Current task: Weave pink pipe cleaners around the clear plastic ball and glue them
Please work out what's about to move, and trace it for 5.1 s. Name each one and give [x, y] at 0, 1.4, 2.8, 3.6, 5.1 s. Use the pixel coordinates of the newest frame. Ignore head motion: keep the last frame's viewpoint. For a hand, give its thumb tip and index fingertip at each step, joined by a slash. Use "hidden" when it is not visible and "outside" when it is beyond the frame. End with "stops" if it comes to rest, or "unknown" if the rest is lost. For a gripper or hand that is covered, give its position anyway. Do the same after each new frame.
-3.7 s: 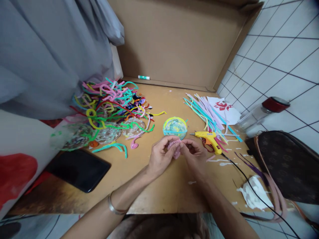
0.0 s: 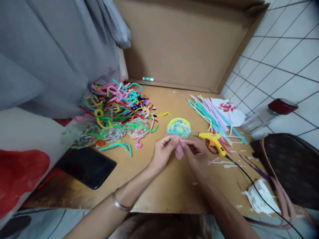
right hand: [182, 143]/[180, 145] [182, 143]/[181, 147] [177, 148]/[176, 154] [183, 144]/[182, 150] [181, 146]/[180, 153]

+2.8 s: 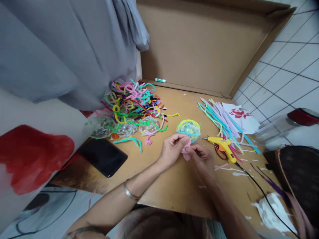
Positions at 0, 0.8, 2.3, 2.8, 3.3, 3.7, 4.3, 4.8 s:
pink pipe cleaner petal: [186, 144] [191, 142] [188, 143] [200, 143] [203, 135] [201, 140] [207, 137] [207, 137]
clear plastic ball wrapped in green and yellow pipe cleaners: [188, 131] [188, 131] [188, 131] [188, 131] [189, 133] [186, 131] [188, 138] [188, 137]
left hand: [191, 138]/[189, 144] [186, 135]/[189, 141] [189, 139]/[187, 146] [189, 139]/[186, 136] [189, 127]/[183, 127] [185, 139]/[183, 121] [193, 147]/[187, 128] [190, 151]/[187, 124]
right hand: [187, 148]/[185, 155] [193, 145]/[192, 151] [191, 147]/[190, 154] [201, 143]/[201, 149] [206, 135]/[204, 140] [203, 140]/[202, 144] [208, 138]/[209, 139] [206, 139]/[207, 137]

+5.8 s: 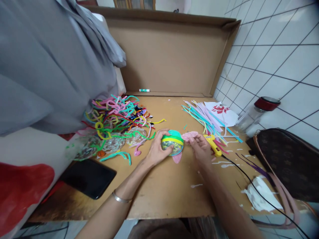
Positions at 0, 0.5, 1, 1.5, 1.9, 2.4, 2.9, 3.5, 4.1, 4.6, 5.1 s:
pink pipe cleaner petal: [190, 136] [187, 137] [185, 137] [182, 135] [179, 133] [180, 133] [185, 132] [185, 134] [183, 135] [186, 142] [178, 164]
left hand: [172, 146]/[170, 136] [174, 150]/[169, 137] [174, 150]/[175, 139] [173, 149]/[172, 136] [172, 148]/[172, 134] [172, 146]/[172, 133] [173, 145]/[172, 134] [173, 149]/[174, 140] [173, 149]/[173, 142] stops
right hand: [190, 137]/[191, 136] [187, 139]/[187, 138] [185, 138]/[186, 137] [181, 137]/[181, 137] [178, 135]/[181, 137] [180, 135]/[181, 137] [184, 135]/[186, 137] [185, 137]/[184, 140] [183, 137]/[184, 141] [187, 143]/[189, 147] [191, 142]/[191, 146]

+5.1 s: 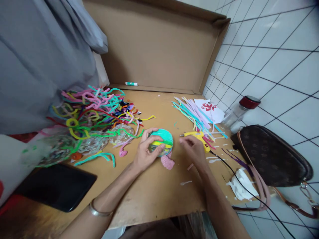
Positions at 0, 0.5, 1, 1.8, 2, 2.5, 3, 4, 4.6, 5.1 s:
yellow hot glue gun: [198, 137] [195, 136] [191, 122] [188, 128] stops
left hand: [163, 145]/[162, 142] [164, 144]/[161, 142] [163, 144]/[161, 142] [163, 144]/[161, 141] [163, 144]/[159, 139] [162, 143]/[158, 136] [164, 150]/[160, 133] [162, 152]/[161, 131] [162, 152]/[162, 133] [163, 152]/[163, 134]
right hand: [181, 140]/[181, 144] [193, 139]/[202, 139] [191, 128]/[198, 129] [189, 133]/[193, 130] [190, 132]/[194, 130] [189, 132]/[194, 131] [191, 131]/[196, 127] stops

